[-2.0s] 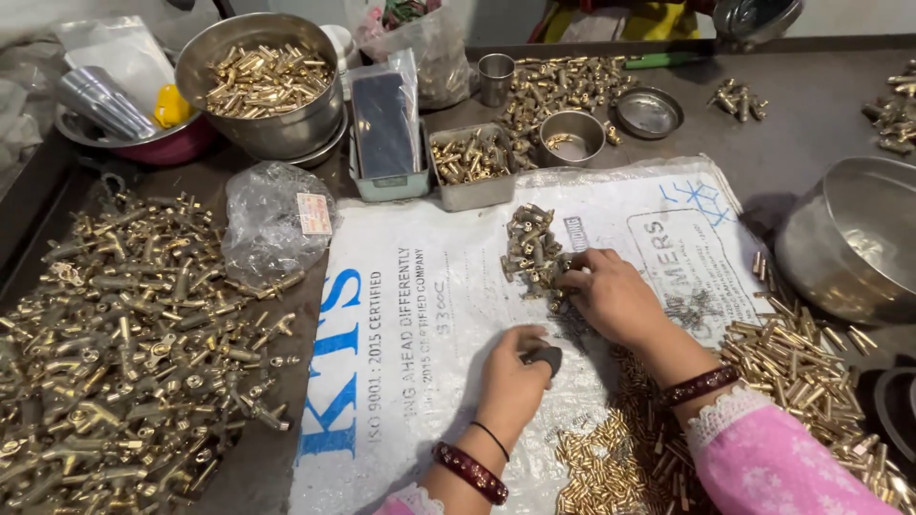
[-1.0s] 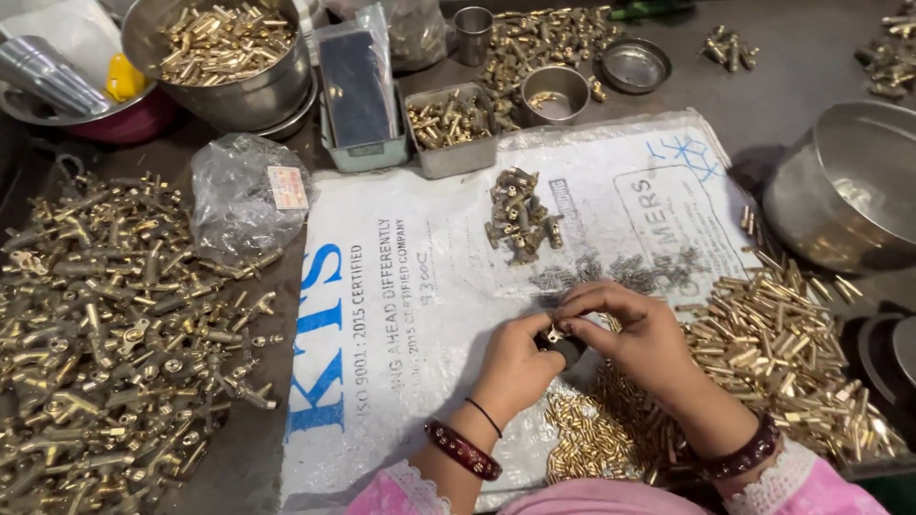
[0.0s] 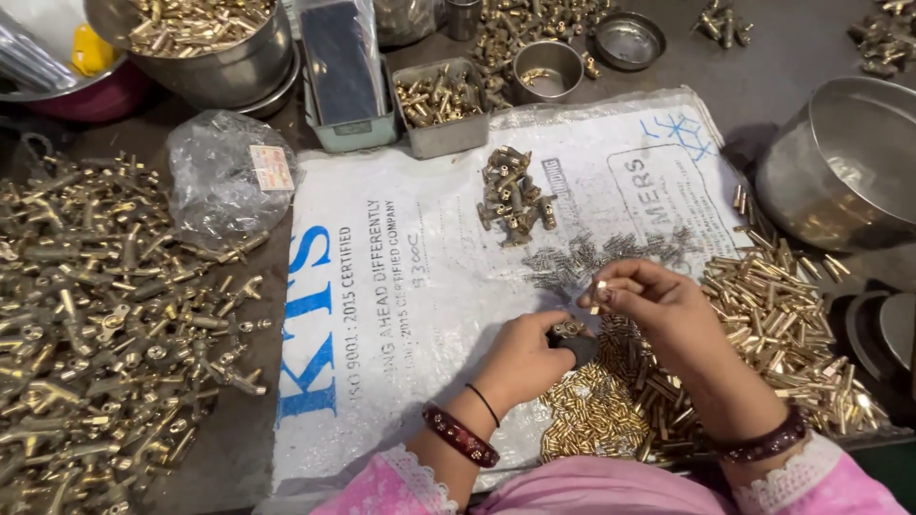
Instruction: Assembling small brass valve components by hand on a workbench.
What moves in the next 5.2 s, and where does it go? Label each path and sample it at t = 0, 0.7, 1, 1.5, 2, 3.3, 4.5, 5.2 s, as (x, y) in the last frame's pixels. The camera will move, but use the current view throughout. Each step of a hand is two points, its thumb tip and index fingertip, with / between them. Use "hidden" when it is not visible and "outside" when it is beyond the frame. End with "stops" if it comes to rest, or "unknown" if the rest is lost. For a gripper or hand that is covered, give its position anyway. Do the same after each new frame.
brass valve body: (567, 329) (568, 333) (548, 335) (537, 326) (535, 325) hidden hidden hidden
brass valve body: hidden hidden hidden hidden hidden (552, 204) (559, 308) (559, 315)
left hand: (569, 354)/(581, 319) (580, 350)/(592, 347) (563, 294)/(577, 324) (536, 298)/(560, 324) (532, 290)/(556, 318) (562, 307)/(584, 324) (579, 329)/(573, 310) (571, 333)/(569, 305)
right hand: (614, 295)/(601, 274) (601, 323)/(593, 302) (627, 295)/(621, 279) (591, 350)/(592, 333) (575, 306)/(576, 293) (556, 212)/(554, 196) (593, 241)/(588, 226) (592, 318)/(583, 295)

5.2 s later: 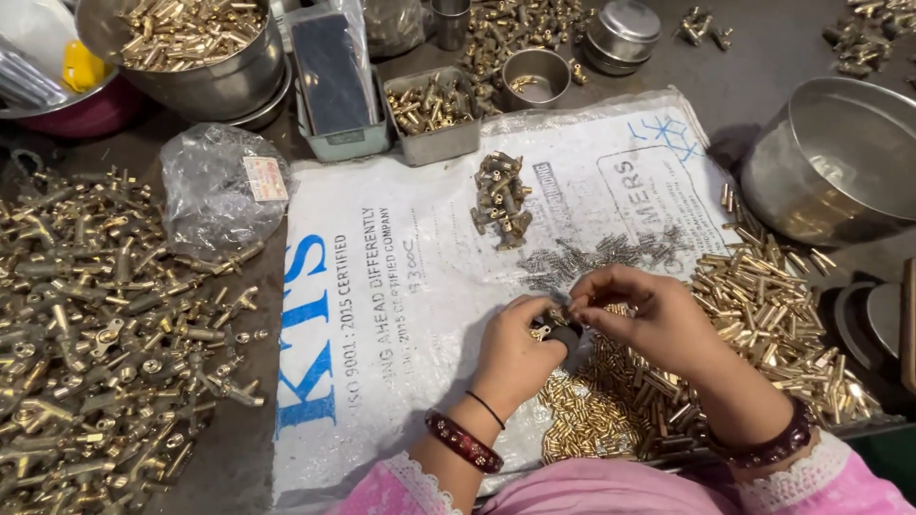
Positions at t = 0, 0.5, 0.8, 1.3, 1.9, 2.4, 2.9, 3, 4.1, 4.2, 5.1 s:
brass valve body: (554, 316) (556, 316) (542, 306) (562, 329) (564, 364) (538, 329) (540, 327) (541, 328) hidden hidden hidden
brass valve body: hidden hidden hidden hidden hidden hidden hidden hidden (523, 212) (534, 214) (522, 296)
left hand: (566, 334)/(563, 307) (569, 335)/(562, 311) (549, 326)/(560, 298) (569, 350)/(574, 325) (581, 336)/(594, 350) (537, 295)/(559, 330) (530, 302)/(546, 314) (534, 304)/(552, 321) (564, 328)/(576, 332) (567, 335)/(579, 328) (528, 313)/(529, 283)
right hand: (587, 319)/(577, 296) (585, 316)/(580, 304) (680, 273)/(676, 257) (622, 308)/(610, 294) (598, 338)/(586, 323) (592, 333)/(584, 316) (567, 329)/(567, 315) (567, 328)/(570, 314) (517, 229)/(527, 211) (529, 220)/(538, 204) (519, 262)/(522, 253)

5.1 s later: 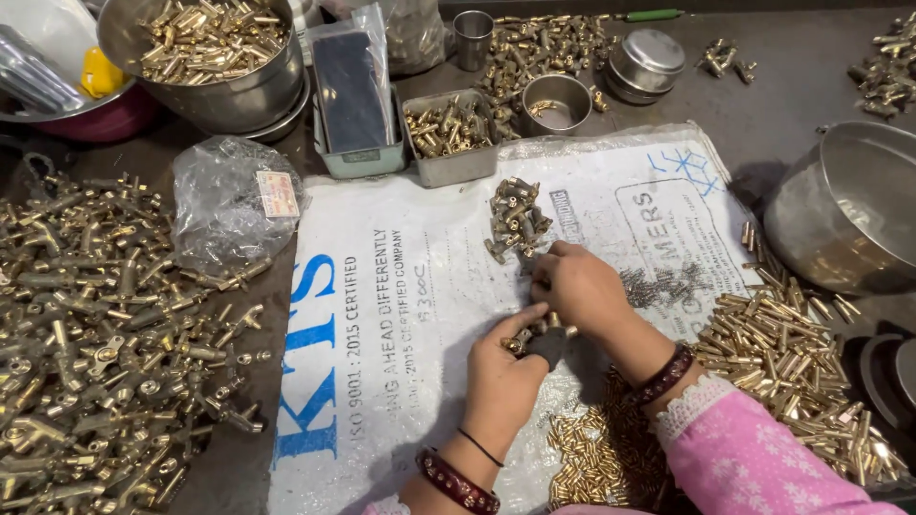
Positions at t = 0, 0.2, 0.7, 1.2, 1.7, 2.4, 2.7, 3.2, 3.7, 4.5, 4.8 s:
brass valve body: (544, 328) (545, 339) (555, 366) (559, 366) (551, 347) (564, 359) (562, 351) (577, 381) (568, 375) (550, 364) (552, 366)
left hand: (549, 346)/(551, 314) (561, 351)/(555, 325) (564, 389)/(555, 356) (564, 391)/(562, 353) (567, 366)/(572, 343) (584, 377)/(594, 358) (577, 369)/(577, 351) (589, 404)/(606, 376) (601, 402)/(608, 396) (550, 324)/(567, 349) (551, 336)/(575, 351)
right hand: (540, 289)/(544, 279) (575, 281)/(572, 267) (580, 365)/(578, 351) (589, 369)/(587, 355) (686, 341)/(679, 326) (678, 355)/(673, 336) (681, 362)/(676, 336) (621, 378)/(607, 362) (614, 380)/(599, 364) (609, 399)/(610, 380) (614, 376)/(611, 360)

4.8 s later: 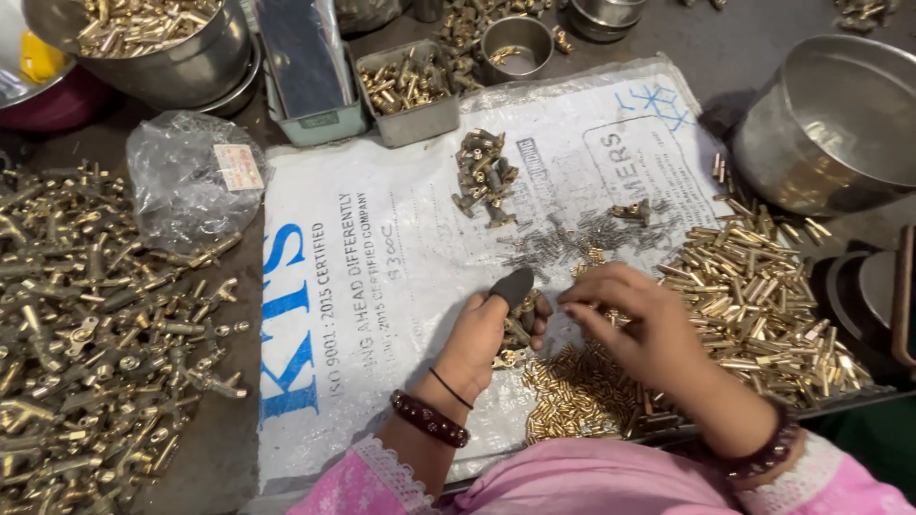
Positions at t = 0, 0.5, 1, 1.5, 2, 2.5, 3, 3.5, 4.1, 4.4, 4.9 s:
brass valve body: (630, 212) (630, 212) (629, 202) (498, 259) (518, 277) (528, 302) hidden hidden hidden hidden hidden
brass valve body: hidden hidden hidden hidden hidden hidden hidden hidden (522, 314) (489, 281) (524, 305)
left hand: (518, 287)/(542, 299) (527, 290)/(544, 305) (549, 319)/(548, 316) (520, 287)/(515, 250) (528, 299)/(532, 260) (538, 323)/(541, 284) (224, 284)/(210, 250) (281, 260)/(278, 221) (545, 328)/(558, 298) (503, 301)/(520, 271) (536, 327)/(550, 302)
right hand: (576, 317)/(572, 302) (557, 313)/(559, 298) (635, 212)/(635, 196) (554, 314)/(549, 298) (538, 331)/(549, 311) (562, 309)/(554, 289) (606, 285)/(595, 265) (599, 275)/(590, 262) (655, 229)/(645, 208) (657, 268)/(661, 248) (649, 260)/(650, 243)

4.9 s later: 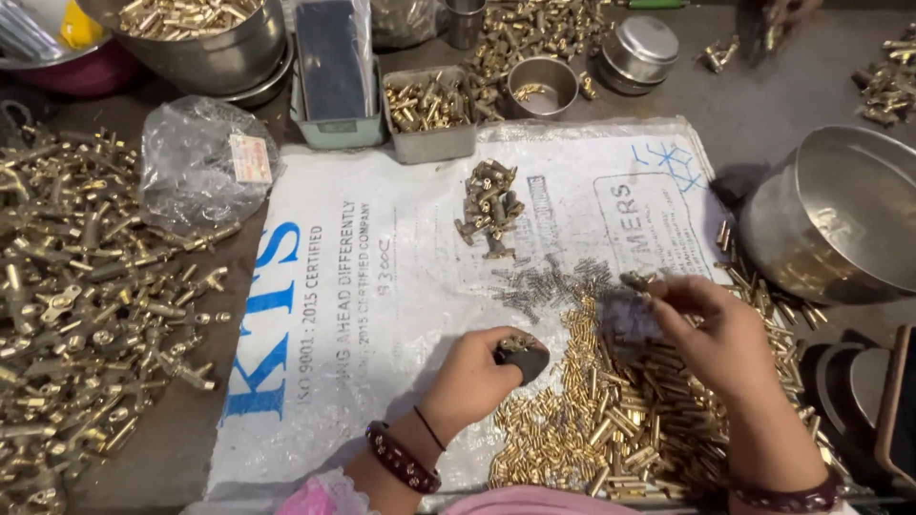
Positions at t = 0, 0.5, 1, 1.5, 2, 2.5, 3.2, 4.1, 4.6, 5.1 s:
brass valve body: (517, 345) (533, 363) (546, 371) (545, 377) (543, 382) (511, 354) (499, 347) (509, 359) (511, 363) (515, 371)
left hand: (526, 371)/(544, 347) (547, 387)/(553, 364) (536, 406)/(569, 385) (536, 414)/(568, 401) (543, 400)/(568, 405) (525, 327)/(537, 355) (495, 299)/(514, 351) (508, 316)/(528, 348) (513, 325)/(529, 349) (522, 335)/(537, 365)
right hand: (651, 319)/(654, 301) (572, 346)/(563, 329) (566, 338)/(559, 325) (554, 345)/(550, 337) (554, 353)/(548, 348) (581, 336)/(580, 295) (555, 370)/(556, 353) (538, 360)/(531, 344) (527, 368)/(526, 350) (531, 374)/(537, 360)

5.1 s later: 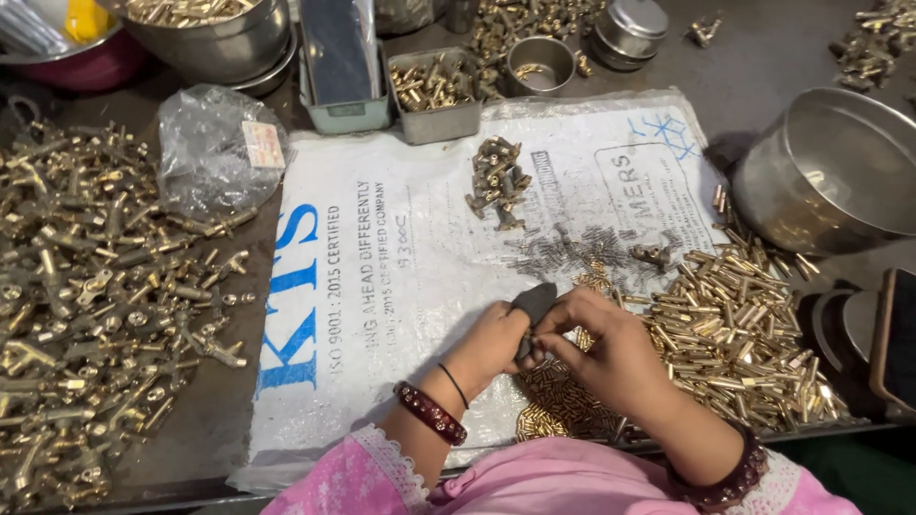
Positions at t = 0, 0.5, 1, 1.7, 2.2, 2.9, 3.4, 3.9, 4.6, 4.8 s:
brass valve body: (650, 256) (661, 261) (541, 294) (544, 298) (558, 317) (540, 309) (551, 326) (541, 324) (558, 348) (549, 348)
left hand: (532, 309)/(547, 337) (533, 304)/(546, 330) (563, 333)/(560, 298) (556, 328)/(563, 297) (549, 349)/(563, 313) (547, 327)/(560, 312) (553, 345)/(563, 324) (551, 350)/(547, 320) (568, 329)/(586, 328) (570, 312)/(584, 328)
right hand: (545, 341)/(550, 327) (659, 266)/(662, 250) (549, 236)/(539, 224) (622, 279)/(611, 260) (581, 319)/(576, 304) (606, 283)/(606, 269) (692, 266)/(704, 252) (587, 312)/(575, 303) (578, 325)/(563, 309) (569, 324)/(556, 296)

